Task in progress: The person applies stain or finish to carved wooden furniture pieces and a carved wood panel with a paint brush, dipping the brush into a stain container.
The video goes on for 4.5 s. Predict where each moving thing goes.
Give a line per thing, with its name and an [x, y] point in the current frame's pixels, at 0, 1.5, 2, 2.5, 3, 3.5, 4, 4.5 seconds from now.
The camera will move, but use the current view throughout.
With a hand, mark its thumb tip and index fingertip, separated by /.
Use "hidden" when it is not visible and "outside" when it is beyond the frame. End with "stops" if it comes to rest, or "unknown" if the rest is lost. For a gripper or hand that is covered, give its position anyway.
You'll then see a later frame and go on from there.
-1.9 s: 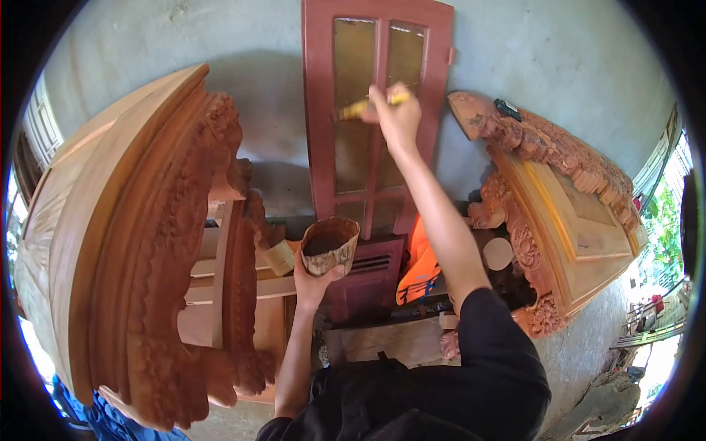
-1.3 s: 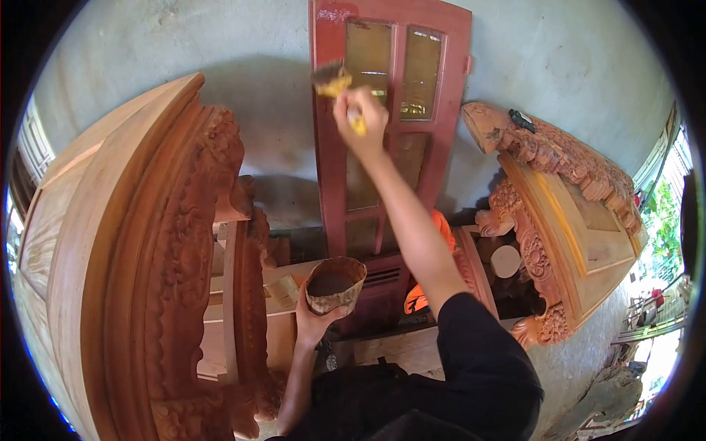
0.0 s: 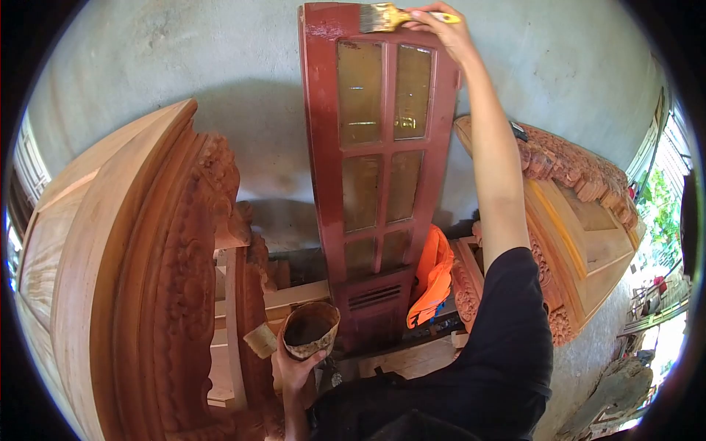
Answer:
yellow-handled paint brush: [397, 17] [424, 234] [450, 41] [439, 189] [414, 133] [410, 105] [392, 242] [384, 161]
stain container: [310, 330] [347, 337] [345, 336] [335, 336] [348, 340] [337, 338] [347, 338] [347, 340]
wide orange-handled brush: [265, 338] [304, 334] [299, 338] [289, 341] [299, 342] [289, 341] [299, 338] [298, 343]
left hand: [324, 352]/[293, 323] [356, 361]/[329, 329] [355, 361]/[324, 326] [348, 361]/[317, 330] [358, 365]/[326, 329] [351, 363]/[318, 328] [358, 362]/[327, 329] [360, 365]/[325, 329]
right hand: [416, 11]/[418, 12] [431, 220]/[437, 223] [465, 43]/[470, 51] [447, 190]/[448, 199] [422, 111]/[428, 118] [422, 108]/[424, 118] [391, 236]/[394, 240] [389, 164]/[392, 162]

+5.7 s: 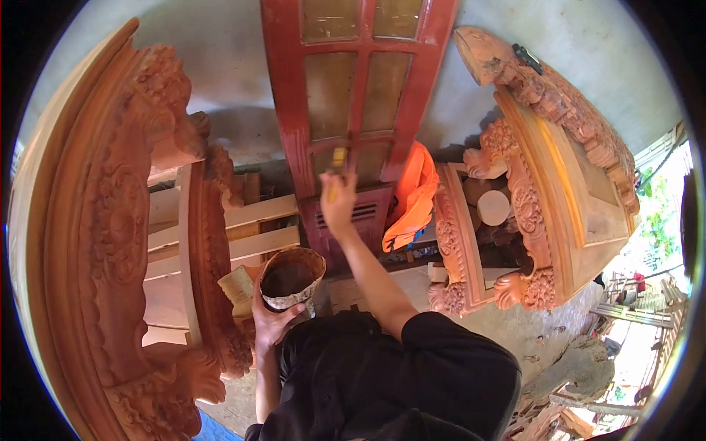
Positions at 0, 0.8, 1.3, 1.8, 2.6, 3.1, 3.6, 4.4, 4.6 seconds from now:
yellow-handled paint brush: [338, 168] [337, 142] [303, 175] [307, 196] [409, 157] [420, 122] [423, 158] [441, 109] [412, 175]
stain container: [291, 279] [287, 283] [274, 285] [274, 290] [312, 280] [344, 296] [352, 295] [362, 314] [362, 322]
wide orange-handled brush: [242, 283] [237, 291] [227, 295] [228, 302] [266, 289] [301, 313] [310, 316] [320, 334] [320, 346]
left hand: [305, 307]/[271, 268] [301, 311]/[265, 274] [290, 310]/[255, 277] [291, 315]/[256, 283] [330, 306]/[293, 279] [365, 320]/[322, 297] [373, 319]/[332, 299] [383, 336]/[340, 315] [383, 343]/[338, 322]
right hand: [322, 180]/[325, 178] [348, 122]/[348, 130] [302, 187]/[307, 190] [306, 194]/[312, 198] [408, 167]/[412, 171] [429, 110]/[432, 112] [422, 163]/[424, 167] [445, 119]/[444, 122] [411, 175]/[413, 180]

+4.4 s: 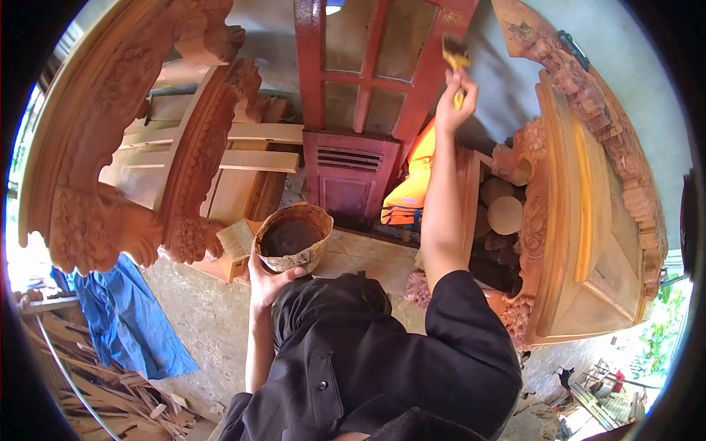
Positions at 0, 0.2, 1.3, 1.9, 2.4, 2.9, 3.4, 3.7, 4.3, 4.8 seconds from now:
yellow-handled paint brush: [457, 66] [420, 138] [363, 138] [385, 152] [406, 163] [400, 170] [396, 113] [393, 112] [312, 186] [359, 206]
stain container: [293, 238] [289, 247] [244, 265] [238, 242] [233, 247] [232, 262] [229, 270] [227, 267] [282, 232] [329, 202]
wide orange-handled brush: [243, 237] [238, 249] [202, 277] [196, 249] [191, 259] [194, 276] [192, 289] [191, 286] [232, 238] [278, 209]
small red louvered cabinet door: [347, 180] [347, 180] [347, 180] [338, 178] [327, 185] [340, 204] [351, 175] [349, 173] [355, 171] [355, 171]
left hand: [302, 270]/[275, 232] [299, 278]/[270, 238] [258, 291]/[230, 263] [246, 267]/[223, 240] [243, 273]/[219, 249] [245, 286]/[218, 267] [243, 294]/[215, 276] [241, 291]/[213, 274] [294, 264]/[258, 223] [349, 233]/[297, 184]
right hand: [459, 77]/[458, 81] [418, 137]/[420, 143] [358, 144]/[364, 135] [347, 163]/[350, 150] [352, 182]/[359, 166] [353, 185]/[358, 169] [363, 126]/[367, 105] [357, 116]/[365, 103] [357, 177]/[341, 184] [371, 197]/[368, 206]

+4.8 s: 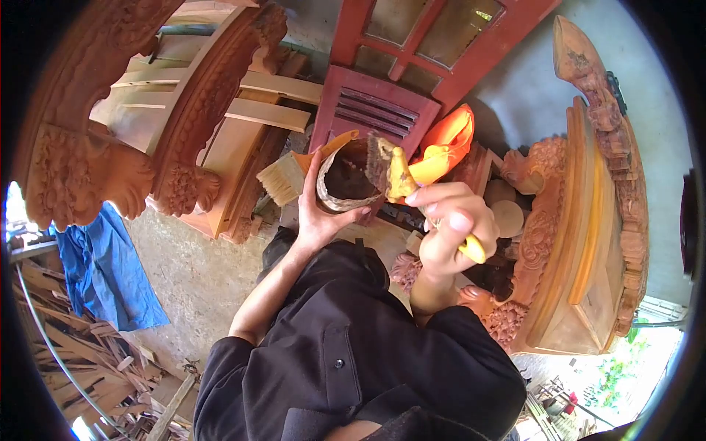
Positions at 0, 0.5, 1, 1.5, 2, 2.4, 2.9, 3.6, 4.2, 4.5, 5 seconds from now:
yellow-handled paint brush: [410, 192] [459, 131] [328, 85] [431, 117] [329, 98] [306, 186] [304, 197] [424, 172] [419, 136] [382, 195] [364, 224]
stain container: [353, 174] [336, 151] [298, 152] [276, 183] [267, 249] [254, 279] [254, 324] [263, 324] [271, 289] [268, 286] [261, 300]
wide orange-handled brush: [295, 172] [277, 154] [240, 157] [224, 194] [225, 270] [220, 293] [227, 337] [231, 335] [236, 297] [233, 293] [229, 305]
left hand: [369, 211]/[320, 148] [347, 182]/[299, 133] [307, 181]/[264, 138] [290, 212]/[247, 173] [287, 272]/[238, 247] [272, 297]/[233, 281] [270, 340]/[236, 328] [281, 342]/[239, 323] [288, 309]/[247, 287] [287, 305]/[239, 289] [280, 318]/[235, 305]
right hand: [427, 185]/[419, 194] [504, 130]/[476, 134] [312, 94]/[322, 95] [411, 118]/[412, 122] [305, 122]/[316, 110] [292, 209]/[302, 203] [297, 207]/[299, 189] [419, 173]/[423, 167] [410, 153]/[409, 144] [371, 215]/[371, 211] [353, 241]/[353, 238]

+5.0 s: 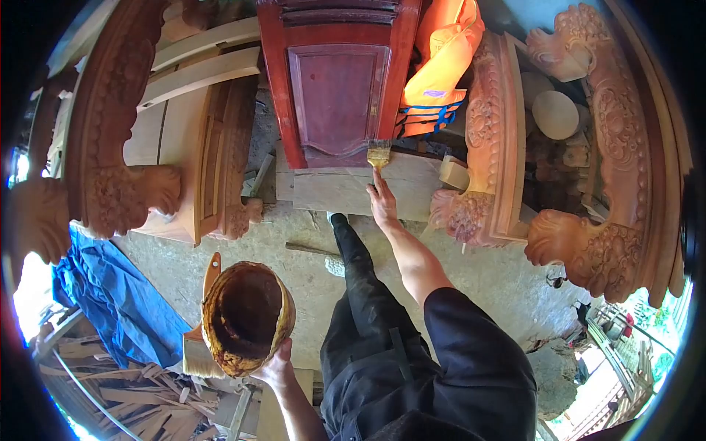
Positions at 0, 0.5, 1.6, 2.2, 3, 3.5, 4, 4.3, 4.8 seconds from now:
yellow-handled paint brush: [378, 163] [379, 166] [348, 168] [288, 174] [331, 176] [389, 166] [384, 162] [374, 151] [370, 146]
stain container: [248, 318] [242, 338] [241, 334] [239, 335] [239, 335] [255, 326] [262, 319] [262, 323] [227, 291]
wide orange-handled brush: [202, 338] [203, 359] [199, 352] [197, 353] [198, 353] [210, 341] [213, 337] [210, 341] [171, 312]
left hand: [281, 339]/[216, 334] [272, 355]/[219, 349] [272, 350]/[216, 347] [270, 352]/[215, 350] [264, 353]/[213, 351] [277, 345]/[222, 342] [292, 342]/[231, 337] [301, 348]/[233, 339] [263, 315]/[193, 307]
right hand: [371, 190]/[369, 185] [371, 194]/[370, 189] [345, 194]/[345, 178] [285, 195]/[283, 184] [335, 198]/[332, 186] [392, 186]/[393, 175] [378, 187]/[381, 173] [369, 172]/[375, 153] [375, 176]/[369, 154]

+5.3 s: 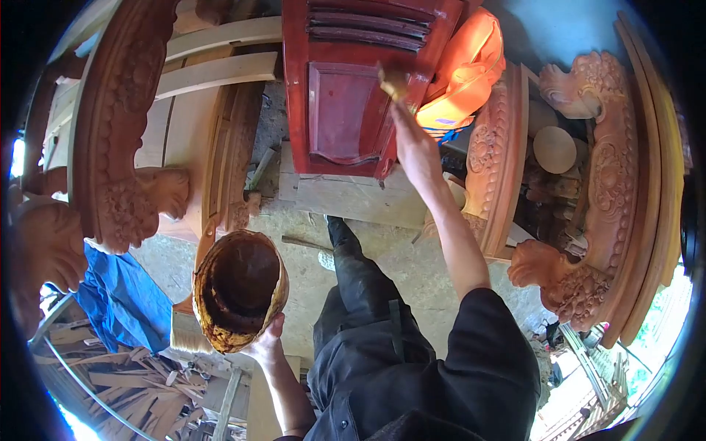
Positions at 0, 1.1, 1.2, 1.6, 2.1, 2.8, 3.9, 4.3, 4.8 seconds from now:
yellow-handled paint brush: [392, 90] [365, 144] [378, 120] [339, 116] [325, 154] [313, 179] [401, 94] [369, 81] [393, 133]
stain container: [240, 291] [245, 311] [244, 314] [242, 312] [244, 316] [252, 321] [216, 316] [210, 315] [197, 305]
wide orange-handled brush: [191, 312] [198, 333] [198, 336] [196, 335] [201, 341] [206, 343] [172, 361] [177, 367] [165, 358]
left hand: [274, 313]/[208, 304] [277, 331]/[217, 324] [276, 332]/[216, 324] [276, 331]/[214, 325] [274, 334]/[214, 331] [284, 340]/[219, 333] [255, 345]/[182, 326] [252, 337]/[185, 331] [235, 329]/[179, 322]
right hand: [405, 130]/[398, 107] [366, 151]/[359, 146] [374, 131]/[370, 121] [347, 154]/[336, 138] [325, 160]/[321, 154] [316, 190]/[317, 184] [403, 104]/[403, 92] [378, 97]/[378, 86] [383, 143]/[397, 140]

